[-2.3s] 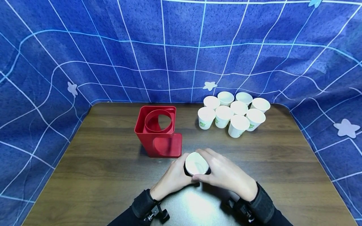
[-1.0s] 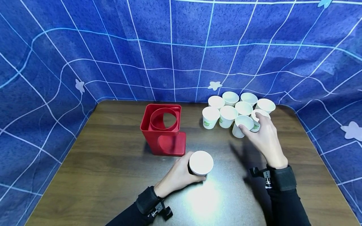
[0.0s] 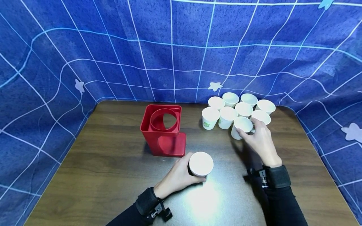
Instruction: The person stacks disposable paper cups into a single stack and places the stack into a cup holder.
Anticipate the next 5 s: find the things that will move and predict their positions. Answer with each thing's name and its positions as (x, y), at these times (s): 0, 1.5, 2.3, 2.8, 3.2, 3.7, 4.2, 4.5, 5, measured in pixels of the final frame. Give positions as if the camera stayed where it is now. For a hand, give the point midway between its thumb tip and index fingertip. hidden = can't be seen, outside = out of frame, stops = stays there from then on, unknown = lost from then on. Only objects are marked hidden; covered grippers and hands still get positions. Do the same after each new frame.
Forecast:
white paper cup: (201, 164) (201, 164) (201, 164) (201, 164) (201, 164) (199, 172) hidden hidden hidden
white paper cup: (242, 127) (244, 125) (232, 128) (222, 135) (215, 142) (205, 154) (204, 158) (204, 160) (202, 162)
right hand: (240, 125) (240, 124) (232, 126) (219, 135) (212, 142) (204, 151) (202, 158) (201, 160) (200, 163)

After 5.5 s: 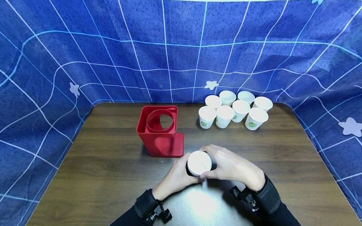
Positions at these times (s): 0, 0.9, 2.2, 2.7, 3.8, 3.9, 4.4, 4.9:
white paper cup: (256, 119) (256, 119) (256, 119) (256, 118) (254, 117) (254, 117) (258, 115) (259, 107)
right hand: (197, 165) (205, 148) (261, 115) (257, 117) (253, 117) (253, 118) (257, 115) (258, 109)

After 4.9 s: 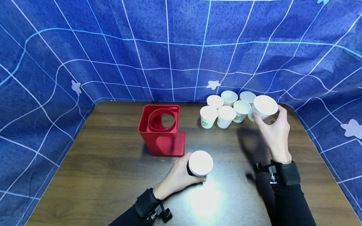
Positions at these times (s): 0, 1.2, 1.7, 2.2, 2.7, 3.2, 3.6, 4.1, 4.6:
white paper cup: (201, 163) (201, 164) (200, 168) (199, 172) hidden hidden hidden hidden hidden
white paper cup: (263, 108) (208, 141) (204, 149) (203, 155) (202, 159) (201, 161) stops
right hand: (260, 110) (207, 143) (203, 151) (202, 156) (201, 160) (200, 162) stops

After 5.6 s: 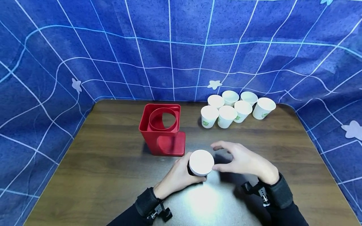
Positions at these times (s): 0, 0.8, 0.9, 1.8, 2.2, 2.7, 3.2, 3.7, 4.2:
white paper cup: (242, 111) (242, 111) (242, 111) (242, 111) (241, 110) (241, 111) (241, 111) (243, 112) (249, 117)
right hand: (208, 156) (241, 118) (244, 115) (243, 109) (241, 108) (240, 109) (239, 108) (243, 109) (248, 115)

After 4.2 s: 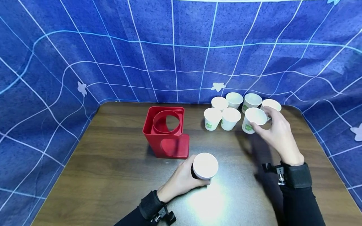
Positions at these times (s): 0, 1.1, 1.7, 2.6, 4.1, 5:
white paper cup: (253, 119) (227, 133) (215, 146) (207, 160) (206, 165) (205, 165)
right hand: (253, 117) (228, 133) (214, 146) (205, 160) (203, 166) (218, 137)

